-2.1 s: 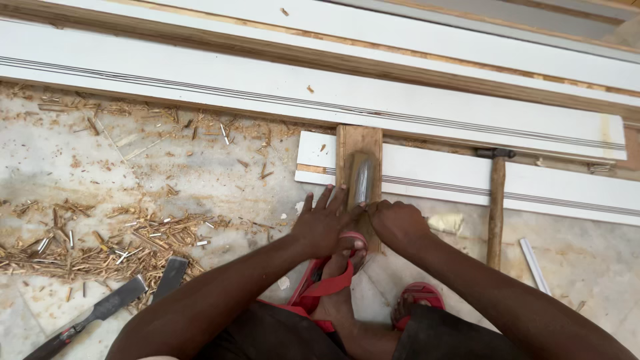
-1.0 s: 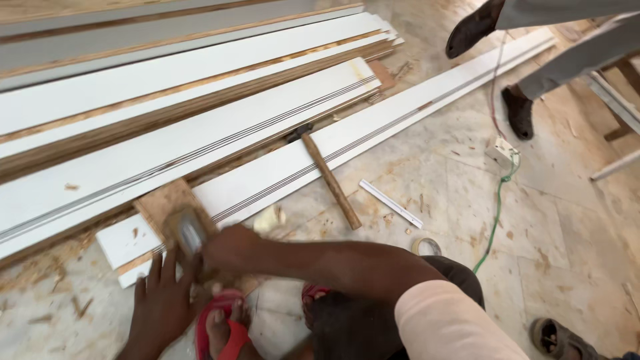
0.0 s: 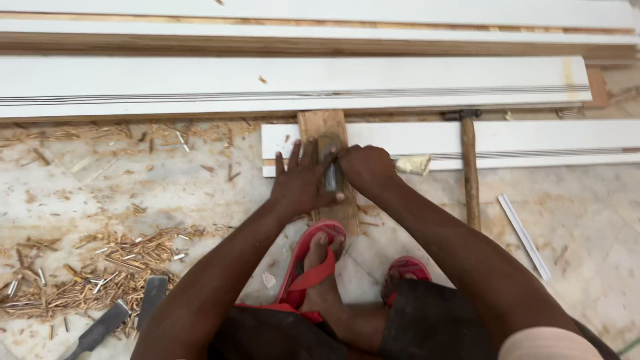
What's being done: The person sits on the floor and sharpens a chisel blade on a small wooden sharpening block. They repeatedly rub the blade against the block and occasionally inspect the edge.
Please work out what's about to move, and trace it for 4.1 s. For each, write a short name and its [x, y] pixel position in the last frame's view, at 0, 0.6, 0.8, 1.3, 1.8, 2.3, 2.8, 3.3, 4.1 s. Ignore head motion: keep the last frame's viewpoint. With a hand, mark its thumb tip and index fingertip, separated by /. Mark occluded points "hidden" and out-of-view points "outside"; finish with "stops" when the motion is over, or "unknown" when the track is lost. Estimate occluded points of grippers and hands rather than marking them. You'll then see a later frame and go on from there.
narrow chisel with green handle wrapped in white tape: [381, 161] [379, 186] [379, 161] [379, 195] [378, 178] [380, 167] [394, 130] [376, 259] [357, 251]
left hand: [342, 201]/[332, 148] [332, 229]/[328, 175] [338, 203]/[332, 153] [331, 222]/[331, 173] [334, 217]/[330, 167] [338, 201]/[331, 151] [345, 157]/[322, 112] [389, 228]/[394, 214] [371, 230]/[371, 226]
right hand: [349, 164]/[350, 162] [345, 191]/[345, 183] [346, 162]/[352, 162] [341, 193]/[345, 188] [346, 175]/[348, 173] [347, 165]/[351, 163] [354, 127]/[366, 132] [399, 219]/[377, 246] [381, 221]/[351, 235]

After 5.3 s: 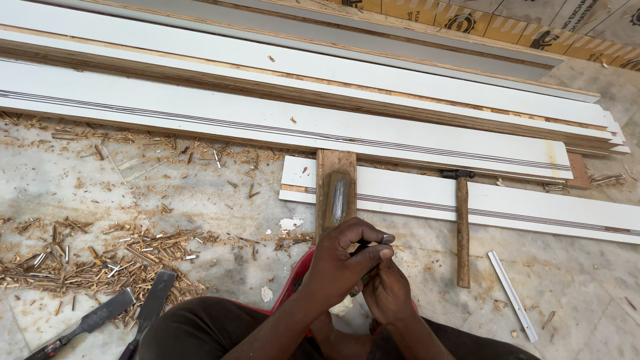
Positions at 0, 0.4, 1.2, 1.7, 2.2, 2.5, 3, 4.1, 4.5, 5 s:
narrow chisel with green handle wrapped in white tape: [366, 274] [367, 272] [370, 278] [363, 287] [359, 301] [359, 283] [394, 228] [388, 222] [384, 212] [384, 217]
left hand: [386, 250]/[383, 245] [386, 253]/[383, 247] [392, 261]/[382, 252] [395, 263]/[378, 254] [394, 262]/[367, 253] [371, 238]/[367, 238] [352, 238]/[348, 217] [344, 246]/[345, 215] [342, 224]/[341, 195] [342, 235]/[340, 204]
right hand: [390, 251]/[360, 261] [391, 253]/[363, 252] [392, 255]/[358, 253] [377, 255]/[348, 265] [372, 259]/[346, 287] [379, 256]/[354, 274] [375, 227]/[365, 205] [362, 222]/[359, 217] [358, 207]/[361, 204] [358, 217]/[360, 212]

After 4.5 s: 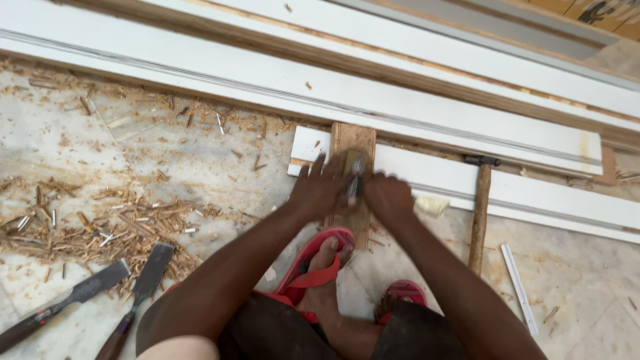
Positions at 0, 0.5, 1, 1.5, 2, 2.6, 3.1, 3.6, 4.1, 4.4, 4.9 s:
narrow chisel with green handle wrapped in white tape: [400, 194] [399, 199] [399, 201] [400, 216] [402, 198] [406, 222] [408, 217] [407, 212] [407, 197] [406, 212] [405, 214]
left hand: [354, 203]/[355, 171] [353, 215]/[353, 180] [349, 227]/[355, 187] [359, 242]/[361, 192] [358, 218]/[363, 175] [354, 241]/[363, 196] [361, 236]/[365, 192] [365, 238]/[367, 185] [362, 234]/[365, 178] [361, 231]/[368, 184] [360, 234]/[368, 184]
right hand: [372, 186]/[375, 182] [371, 197]/[373, 191] [372, 198]/[374, 194] [372, 215]/[373, 208] [370, 195]/[371, 192] [369, 217]/[373, 213] [369, 215]/[376, 209] [375, 203]/[380, 202] [375, 190]/[378, 188] [373, 204]/[377, 202] [371, 208]/[376, 201]

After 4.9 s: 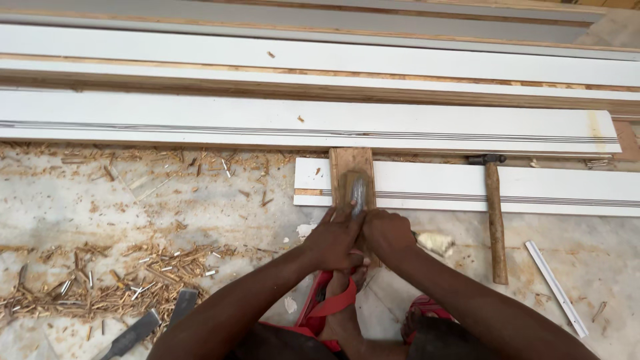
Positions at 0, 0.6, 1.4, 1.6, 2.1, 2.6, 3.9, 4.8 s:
narrow chisel with green handle wrapped in white tape: [404, 230] [413, 205] [410, 215] [402, 219] [411, 242] [411, 233] [402, 240] [405, 210]
left hand: [361, 257]/[362, 205] [382, 234]/[373, 187] [378, 248]/[373, 200] [370, 251]/[360, 205] [367, 273]/[365, 218] [373, 267]/[363, 214] [373, 281]/[368, 243] [372, 247]/[357, 200]
right hand: [371, 229]/[375, 221] [377, 211]/[380, 209] [379, 221]/[380, 217] [369, 229]/[375, 228] [370, 240]/[376, 233] [372, 231]/[380, 227] [379, 230]/[383, 232] [372, 206]/[379, 204]

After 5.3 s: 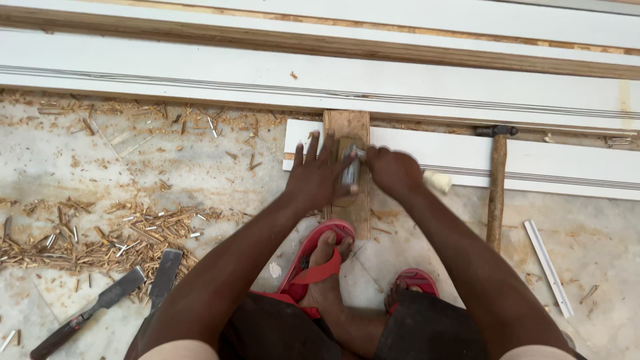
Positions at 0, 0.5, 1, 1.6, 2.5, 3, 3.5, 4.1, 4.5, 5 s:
narrow chisel with green handle wrapped in white tape: [401, 168] [403, 190] [403, 210] [400, 196] [406, 177] [406, 171] [405, 178] [404, 211] [406, 208] [405, 215]
left hand: [356, 192]/[353, 154] [355, 212]/[355, 174] [352, 226]/[353, 185] [354, 230]/[360, 177] [360, 211]/[361, 163] [372, 201]/[364, 150] [364, 204]/[361, 158] [356, 238]/[358, 185] [362, 238]/[360, 188] [360, 249]/[358, 195]
right hand: [368, 163]/[376, 160] [373, 185]/[376, 180] [374, 201]/[376, 196] [370, 191]/[373, 186] [375, 173]/[377, 168] [375, 163]/[378, 162] [375, 169]/[375, 164] [371, 197]/[375, 191] [374, 197]/[376, 191] [373, 203]/[375, 196]

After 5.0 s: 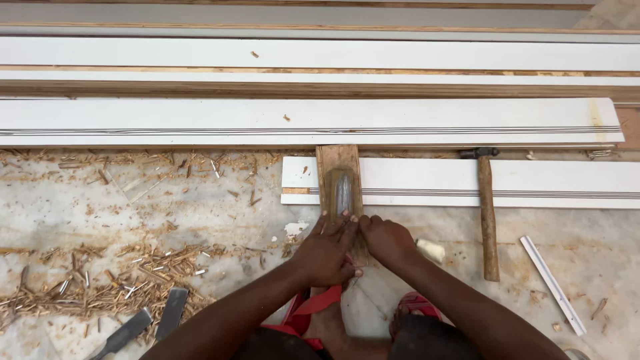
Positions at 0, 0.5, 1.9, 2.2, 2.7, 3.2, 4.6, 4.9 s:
narrow chisel with green handle wrapped in white tape: [399, 236] [397, 224] [396, 200] [398, 226] [411, 222] outside outside outside
left hand: [358, 272]/[352, 219] [348, 256]/[350, 207] [365, 234]/[353, 183] [360, 275]/[352, 220] [378, 195]/[370, 173] [392, 306]/[387, 291] outside/[393, 336] outside/[411, 356]
right hand: [368, 227]/[370, 220] [365, 218]/[367, 215] [370, 194]/[370, 190] [370, 231]/[371, 222] [414, 174]/[395, 192] [415, 287]/[389, 315] [424, 349]/outside outside/[361, 334]

